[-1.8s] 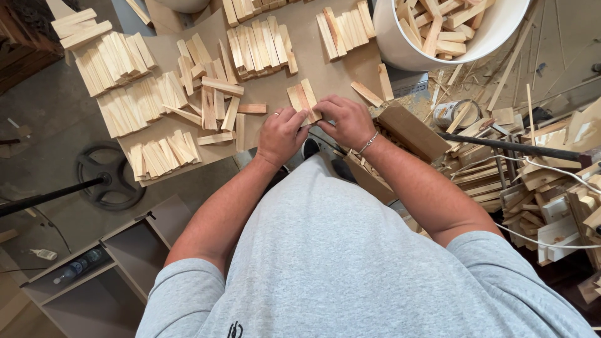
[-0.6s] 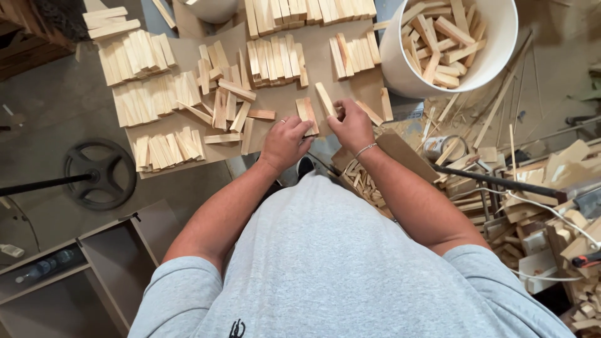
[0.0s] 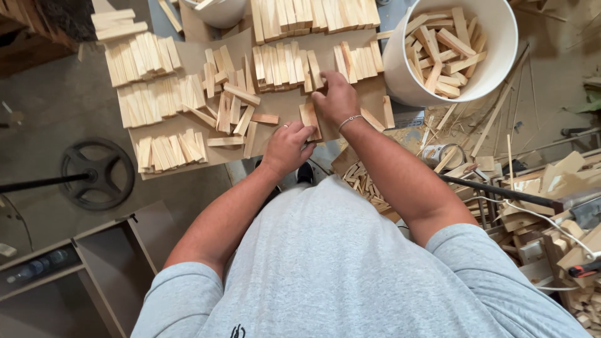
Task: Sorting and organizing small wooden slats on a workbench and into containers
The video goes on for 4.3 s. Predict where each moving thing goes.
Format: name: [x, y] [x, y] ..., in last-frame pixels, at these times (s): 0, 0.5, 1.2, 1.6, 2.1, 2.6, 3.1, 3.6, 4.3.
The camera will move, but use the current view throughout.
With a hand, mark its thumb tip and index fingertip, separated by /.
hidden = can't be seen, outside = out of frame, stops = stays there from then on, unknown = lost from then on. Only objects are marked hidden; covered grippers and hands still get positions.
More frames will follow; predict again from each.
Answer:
pale wooden slat: [305, 118] [304, 119] [305, 118] [305, 120] [290, 122] [439, 49] hidden hidden hidden
pale wooden slat: [244, 120] [244, 120] [244, 120] [244, 120] [244, 120] [247, 119] [261, 117] [335, 119] [318, 118]
pale tapered wooden slat: [226, 141] [226, 141] [226, 141] [226, 141] [226, 141] [226, 141] [226, 141] [226, 141] [212, 134]
left hand: [313, 145]/[314, 131] [312, 145]/[313, 132] [310, 141]/[310, 131] [294, 159]/[291, 157] [268, 139]/[265, 138] [244, 139]/[236, 132] [245, 124]/[247, 133] [266, 160]/[262, 155] [226, 144]/[228, 139]
right hand: [315, 94]/[321, 74] [311, 95]/[313, 71] [318, 86]/[314, 68] [307, 143]/[312, 137] [297, 139]/[298, 131] [444, 59]/[452, 53] [303, 145]/[298, 139] [320, 119]/[330, 120] [322, 125]/[324, 124]

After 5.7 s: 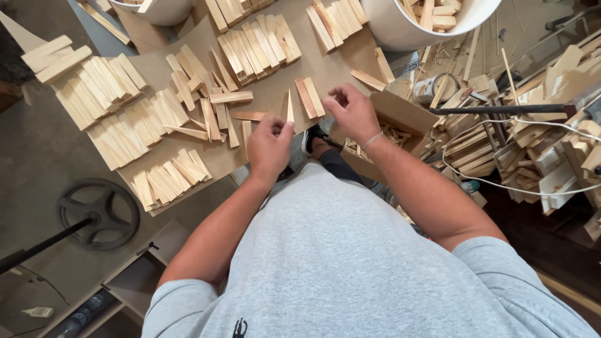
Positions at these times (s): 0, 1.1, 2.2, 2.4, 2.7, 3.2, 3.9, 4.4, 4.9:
pale wooden slat: [315, 97] [311, 95] [309, 96] [308, 98] [308, 99] [309, 98] [307, 91] [418, 17] hidden
pale tapered wooden slat: [290, 109] [321, 92] [285, 35] [280, 37] stops
reddish wooden slat: [250, 115] [250, 115] [250, 115] [250, 115] [250, 115] [250, 115] [250, 115] [250, 114] [307, 118]
left hand: [291, 126]/[287, 128] [319, 120]/[315, 105] [316, 120]/[313, 108] [313, 119]/[311, 110] [312, 120]/[312, 108] [314, 121]/[308, 114] [309, 139]/[308, 123] [260, 127]/[265, 113] [313, 132]/[317, 125]
right hand: [325, 102]/[328, 94] [330, 103]/[327, 98] [296, 55]/[298, 52] [285, 61]/[290, 52] [294, 64]/[287, 50] [318, 120]/[316, 96] [321, 112]/[316, 101] [413, 11]/[413, 13] [314, 113]/[312, 109]

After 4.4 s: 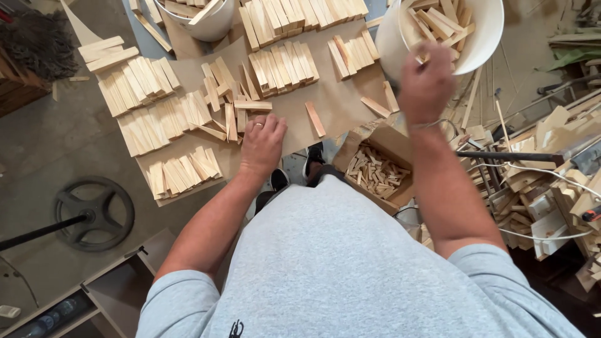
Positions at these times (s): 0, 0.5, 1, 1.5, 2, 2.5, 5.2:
reddish wooden slat: [267, 123] [318, 131] [324, 116] [323, 114] [322, 114] [441, 18] [424, 18]
pale wooden slat: [261, 146] [261, 146] [261, 146] [261, 146] [261, 146] [261, 146] [339, 105]
left hand: [275, 133]/[282, 121] [324, 139]/[328, 133] [326, 141]/[321, 121] [324, 134]/[323, 121] [313, 138]/[308, 131] [271, 160]/[259, 165] [311, 134]/[304, 103]
right hand: [419, 46]/[419, 47] [326, 124]/[324, 121] [333, 112]/[331, 110] [329, 121]/[327, 114] [319, 129]/[326, 114] [433, 39]/[438, 38] [347, 116]/[351, 119]

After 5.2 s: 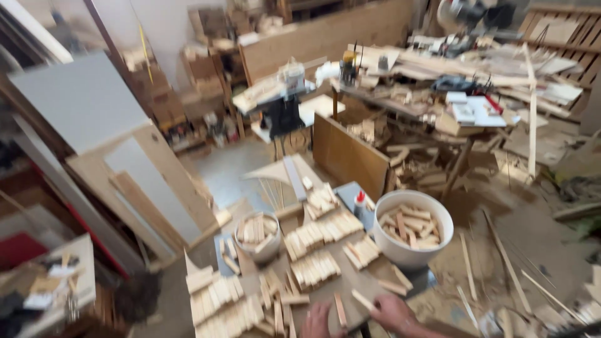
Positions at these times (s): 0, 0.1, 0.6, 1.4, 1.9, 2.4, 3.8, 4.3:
pale wooden slat: [363, 300] [357, 302] [347, 310] [342, 306] [382, 227] hidden hidden hidden
pale tapered wooden slat: hidden hidden hidden hidden hidden [309, 314] [323, 317] [321, 310]
tan wooden slat: [295, 300] [295, 300] [295, 300] [295, 300] [293, 299] [317, 303] [336, 305] [332, 304]
left hand: [344, 330]/[333, 301] [346, 333]/[335, 305] [347, 337]/[342, 316] [341, 324]/[336, 325] [289, 305]/[291, 299] [321, 314]/[319, 312] [333, 336]/[326, 314] [333, 325]/[328, 312]
right hand: [371, 308]/[377, 311] [366, 312]/[372, 313] [356, 325]/[356, 324] [345, 315]/[348, 301] [388, 241]/[388, 239] [330, 314]/[321, 303] [343, 315]/[342, 307] [345, 326]/[335, 304]

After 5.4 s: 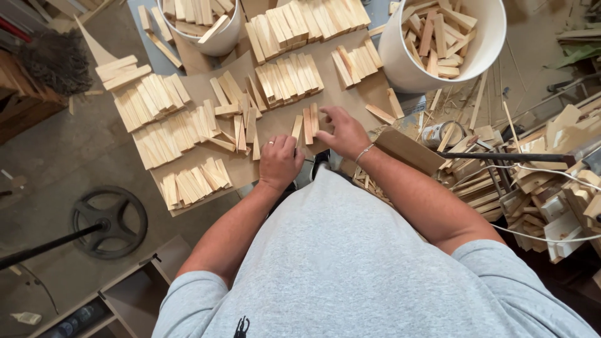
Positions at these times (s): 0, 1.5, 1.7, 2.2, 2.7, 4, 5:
pale tapered wooden slat: [297, 130] [307, 125] [325, 128] [354, 105] [357, 112] [380, 103] [369, 110]
tan wooden slat: [315, 119] [332, 118] [400, 72] hidden hidden hidden hidden
grainy wooden slat: [379, 114] [379, 114] [379, 114] [380, 112] [368, 111] [385, 102] [375, 108]
left hand: [298, 149]/[294, 146] [293, 139]/[299, 131] [317, 138]/[319, 130] [363, 132]/[361, 121] [364, 133]/[363, 116] [393, 121]/[385, 111] [252, 141]/[232, 133]
right hand: [317, 135]/[319, 111] [340, 129]/[342, 119] [405, 91]/[406, 82] [389, 122]/[389, 114] [379, 116]/[376, 107] [394, 108]/[392, 105] [323, 139]/[322, 133]

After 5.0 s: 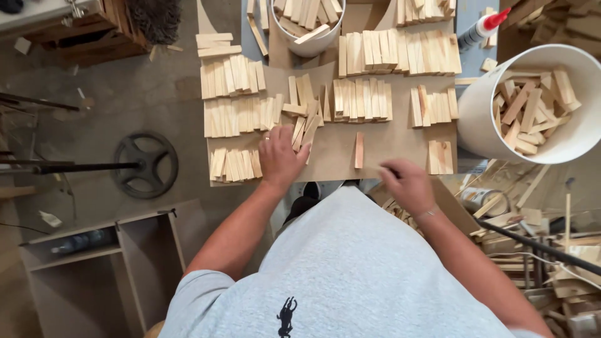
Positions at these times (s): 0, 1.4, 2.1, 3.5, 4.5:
pale wooden slat: [299, 133] [392, 150] [385, 142] [365, 154] [420, 162]
pale wooden slat: hidden [310, 120] [311, 116] [351, 149] [355, 151]
left hand: [311, 147]/[296, 133] [319, 159]/[322, 156] [332, 139]/[332, 139] [358, 173]/[355, 161] [361, 174]/[360, 161]
right hand: [379, 170]/[380, 164] [396, 155]/[392, 148] [377, 147]/[387, 149] [365, 170]/[370, 161] [416, 179]/[423, 177]

